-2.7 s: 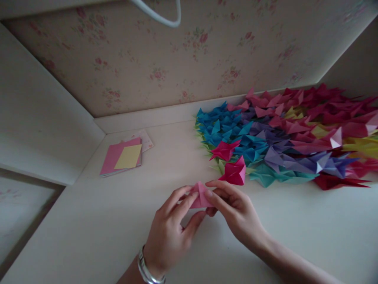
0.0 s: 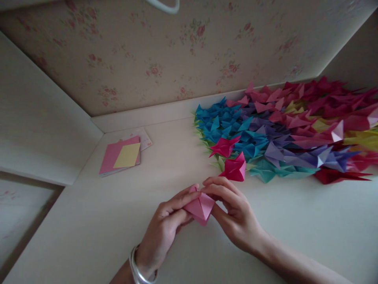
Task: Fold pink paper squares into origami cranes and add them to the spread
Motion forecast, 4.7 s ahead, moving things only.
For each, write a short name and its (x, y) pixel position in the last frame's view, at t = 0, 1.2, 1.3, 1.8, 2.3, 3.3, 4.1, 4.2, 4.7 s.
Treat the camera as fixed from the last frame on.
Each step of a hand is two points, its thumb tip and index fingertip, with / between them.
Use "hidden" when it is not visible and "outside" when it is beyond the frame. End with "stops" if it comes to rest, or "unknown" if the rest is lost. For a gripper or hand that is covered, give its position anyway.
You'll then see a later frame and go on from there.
partly folded pink origami: (200, 207) (192, 212) (191, 210) (192, 210) (200, 204) (201, 198) (201, 201) (200, 203) (197, 201)
left hand: (192, 210)/(200, 192) (187, 196)/(186, 193) (184, 194)/(183, 191) (187, 195)/(185, 196) (194, 200)/(194, 192) (194, 205)/(200, 198) (191, 200)/(199, 187) (191, 200)/(198, 187) (189, 198)/(193, 187)
right hand: (211, 202)/(199, 195) (192, 212)/(190, 206) (187, 218)/(186, 221) (187, 218)/(187, 237) (201, 190)/(197, 215) (211, 195)/(201, 191) (205, 197)/(199, 192) (205, 198)/(198, 191) (200, 198)/(200, 194)

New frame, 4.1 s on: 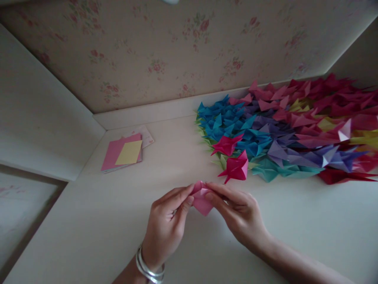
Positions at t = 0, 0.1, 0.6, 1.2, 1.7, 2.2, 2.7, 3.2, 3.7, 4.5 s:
partly folded pink origami: (202, 199) (202, 200) (199, 198) (193, 192) (197, 196) (201, 204) (194, 198) (199, 196) (200, 201) (197, 200)
left hand: (192, 198)/(201, 185) (192, 198)/(200, 185) (191, 196)/(195, 185) (183, 186)/(183, 188) (187, 193)/(189, 189) (194, 198)/(198, 199) (186, 189)/(186, 184) (191, 195)/(197, 196) (192, 198)/(197, 202) (190, 191)/(195, 187)
right hand: (207, 195)/(200, 189) (206, 195)/(200, 189) (202, 196)/(201, 191) (205, 194)/(201, 196) (205, 191)/(203, 187) (198, 198)/(193, 197) (203, 216)/(193, 190) (208, 198)/(199, 198) (209, 198)/(197, 197) (204, 203)/(198, 204)

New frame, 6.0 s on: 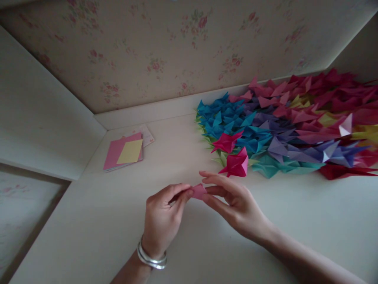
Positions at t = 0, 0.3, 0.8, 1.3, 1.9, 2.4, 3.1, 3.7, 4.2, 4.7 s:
partly folded pink origami: (198, 192) (202, 196) (202, 194) (201, 200) (202, 193) (202, 189) (208, 195) stops
left hand: (191, 192)/(192, 187) (196, 195)/(199, 195) (197, 198)/(200, 203) (198, 198)/(205, 211) (196, 194)/(204, 193) (191, 189)/(195, 185) (199, 195)/(204, 196) (198, 194)/(202, 197) (198, 191)/(200, 197) (194, 192)/(196, 195)
right hand: (205, 198)/(200, 183) (203, 192)/(199, 201) (199, 198)/(199, 208) (198, 202)/(203, 224) (204, 189)/(202, 210) (214, 185)/(206, 189) (215, 195)/(206, 194) (214, 189)/(206, 192) (217, 185)/(210, 189) (215, 188)/(208, 187)

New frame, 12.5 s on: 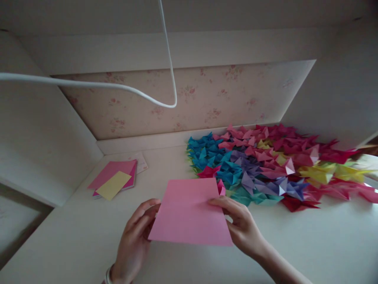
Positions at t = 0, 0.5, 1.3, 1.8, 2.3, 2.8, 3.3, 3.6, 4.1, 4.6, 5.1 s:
pink paper square: (191, 211) (189, 205) (191, 217) (192, 218) (192, 230) (192, 234) (188, 227) (188, 227) (192, 228) stops
left hand: (159, 212)/(160, 203) (176, 227)/(178, 225) (180, 224)/(179, 214) (179, 226)/(181, 209) (182, 228)/(186, 213) (182, 228)/(188, 216) (176, 223)/(181, 210) (176, 224)/(181, 210) (175, 230)/(185, 214) stops
right hand: (217, 214)/(207, 206) (210, 217)/(208, 217) (210, 204)/(207, 205) (210, 203)/(208, 208) (208, 205)/(207, 215) (205, 208)/(204, 217) (204, 207)/(201, 213) (205, 205)/(202, 217) (194, 217)/(193, 228) (208, 201)/(205, 218) (211, 199)/(207, 216)

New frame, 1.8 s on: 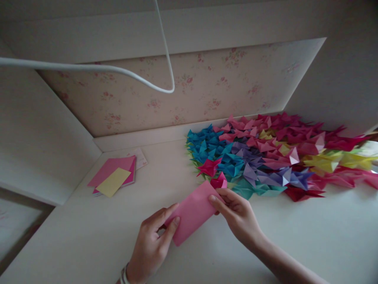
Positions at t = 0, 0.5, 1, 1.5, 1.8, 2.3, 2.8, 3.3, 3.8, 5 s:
pink paper square: (193, 212) (193, 223) (193, 227) (189, 221) (189, 221) (192, 222) (192, 221) (193, 223) (193, 222) (189, 218)
left hand: (179, 220)/(182, 203) (183, 222)/(186, 207) (183, 222)/(189, 210) (177, 217)/(181, 204) (177, 218)/(181, 204) (176, 224)/(185, 209) (177, 221)/(184, 207) (178, 222)/(184, 206) (177, 222)/(183, 206) (174, 220)/(178, 205)
right hand: (211, 196)/(209, 201) (209, 199)/(208, 208) (206, 201)/(205, 210) (205, 200)/(201, 206) (206, 198)/(203, 211) (195, 211)/(194, 222) (208, 195)/(206, 211) (212, 192)/(208, 209) (205, 198)/(204, 217) (188, 225)/(188, 244)

